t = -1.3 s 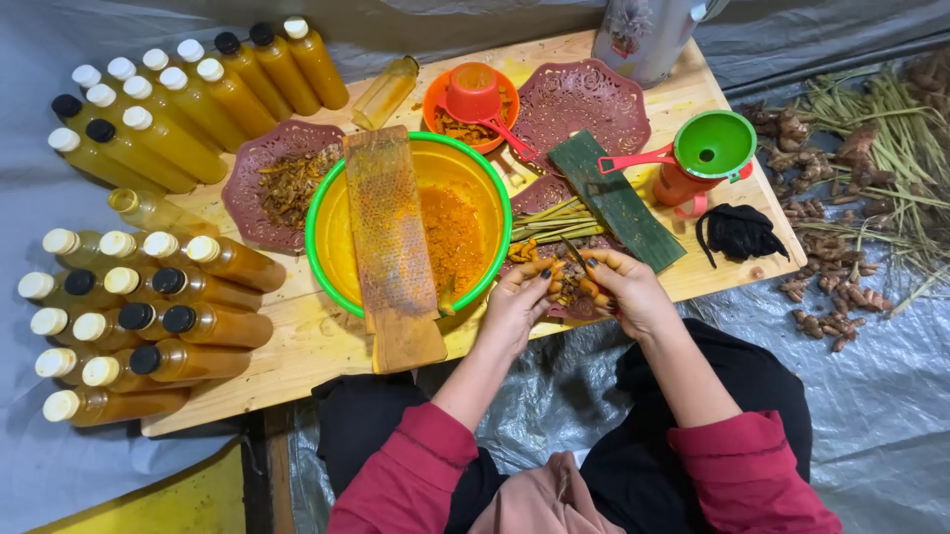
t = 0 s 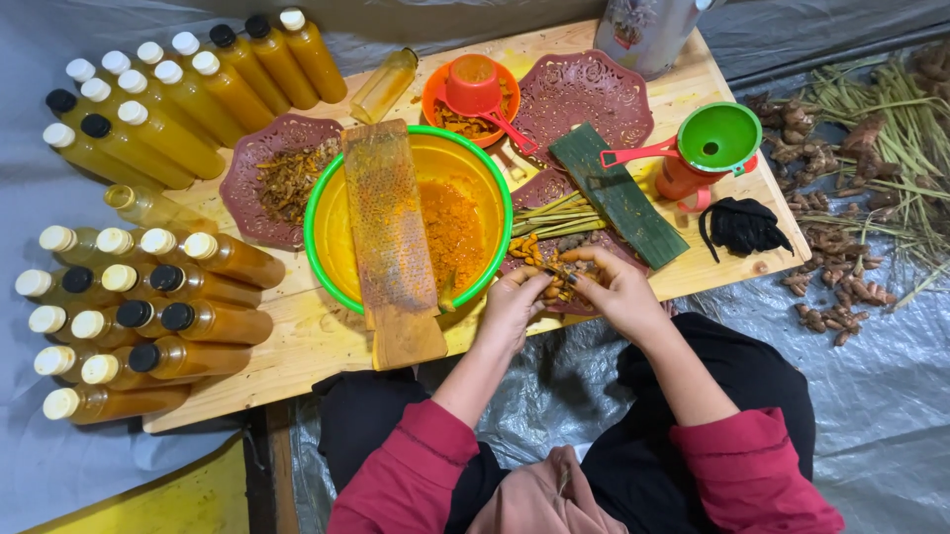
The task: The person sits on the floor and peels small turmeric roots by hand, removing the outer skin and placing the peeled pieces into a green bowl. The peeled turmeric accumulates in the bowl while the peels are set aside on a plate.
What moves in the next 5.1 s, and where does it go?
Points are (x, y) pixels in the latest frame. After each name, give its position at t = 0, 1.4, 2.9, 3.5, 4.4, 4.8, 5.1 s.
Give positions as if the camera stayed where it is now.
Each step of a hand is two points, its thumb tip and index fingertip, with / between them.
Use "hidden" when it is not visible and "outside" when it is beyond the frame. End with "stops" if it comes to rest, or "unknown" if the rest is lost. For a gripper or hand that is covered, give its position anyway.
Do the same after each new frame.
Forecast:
small paring knife: (566, 271) (558, 269) (590, 270) (601, 267) (616, 263) (616, 254) (593, 262)
small peeled turmeric root: (552, 273) (547, 275) (565, 285) (547, 242) hidden hidden hidden
small brown turmeric root: hidden hidden hidden hidden (606, 263) (591, 271) (578, 282)
left hand: (548, 277)/(547, 275) (546, 277)/(547, 276) (554, 284)/(560, 280) (592, 356)/(575, 378) (593, 378)/(591, 381) (567, 330)/(574, 314) (571, 301)/(572, 276)
right hand: (576, 282)/(567, 257) (580, 282)/(566, 269) (573, 283)/(580, 279) (551, 248)/(549, 242) (619, 275)/(610, 255) (604, 270)/(611, 276) (587, 273)/(594, 293)

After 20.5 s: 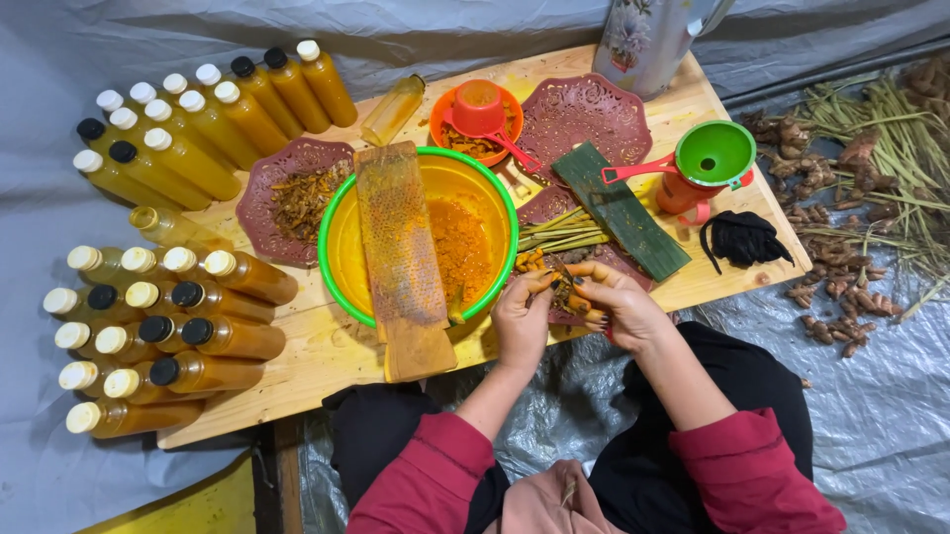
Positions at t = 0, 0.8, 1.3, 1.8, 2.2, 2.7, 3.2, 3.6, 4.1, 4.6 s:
small brown turmeric root: (555, 279) (550, 272) (547, 271) (546, 269) (545, 269) (544, 269) (543, 269) (537, 267) (542, 269) (551, 271)
left hand: (550, 288)/(551, 285) (548, 275)/(547, 271) (547, 278)/(544, 270) (548, 281)/(544, 261) (547, 282)/(545, 263) (547, 280)/(544, 266) (549, 281)/(544, 271) (537, 273)/(539, 272) (544, 274)/(546, 277) (554, 275)/(548, 269)
right hand: (583, 282)/(575, 268) (582, 280)/(573, 265) (569, 283)/(563, 260) (572, 286)/(565, 269) (564, 285)/(558, 264) (575, 281)/(567, 270) (570, 282)/(565, 271) (568, 274)/(563, 253) stops

